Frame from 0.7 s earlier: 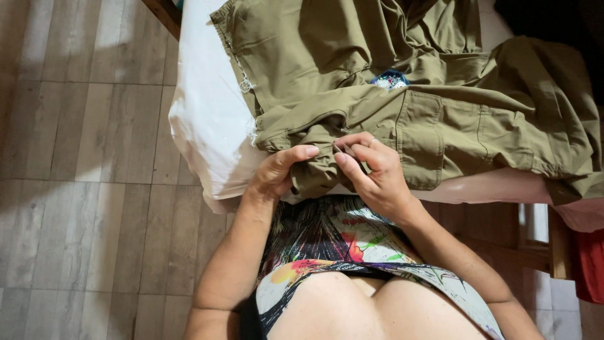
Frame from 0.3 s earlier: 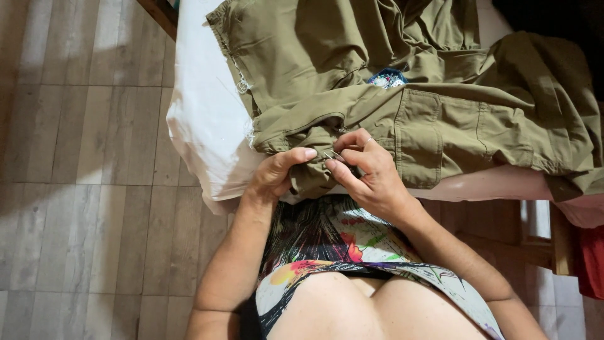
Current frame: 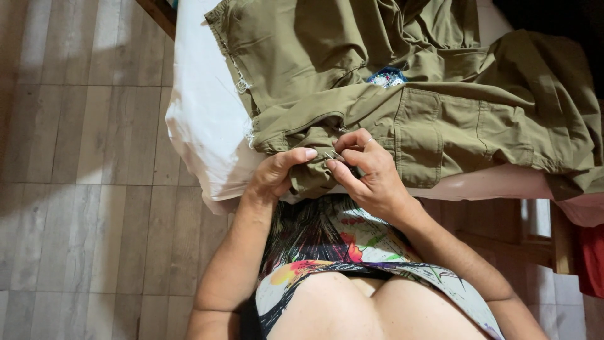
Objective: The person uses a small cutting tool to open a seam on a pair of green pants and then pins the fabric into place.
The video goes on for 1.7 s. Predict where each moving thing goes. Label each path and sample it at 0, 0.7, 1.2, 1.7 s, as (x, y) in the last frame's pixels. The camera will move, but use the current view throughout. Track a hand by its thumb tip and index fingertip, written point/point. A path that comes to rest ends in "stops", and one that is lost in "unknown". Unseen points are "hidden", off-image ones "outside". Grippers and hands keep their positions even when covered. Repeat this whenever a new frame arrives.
small metal cutting tool: (337, 157) (337, 156) (340, 154) (340, 140)
right hand: (331, 162)/(344, 174) (332, 162)/(345, 174) (333, 158)/(346, 173) (342, 146)/(350, 167)

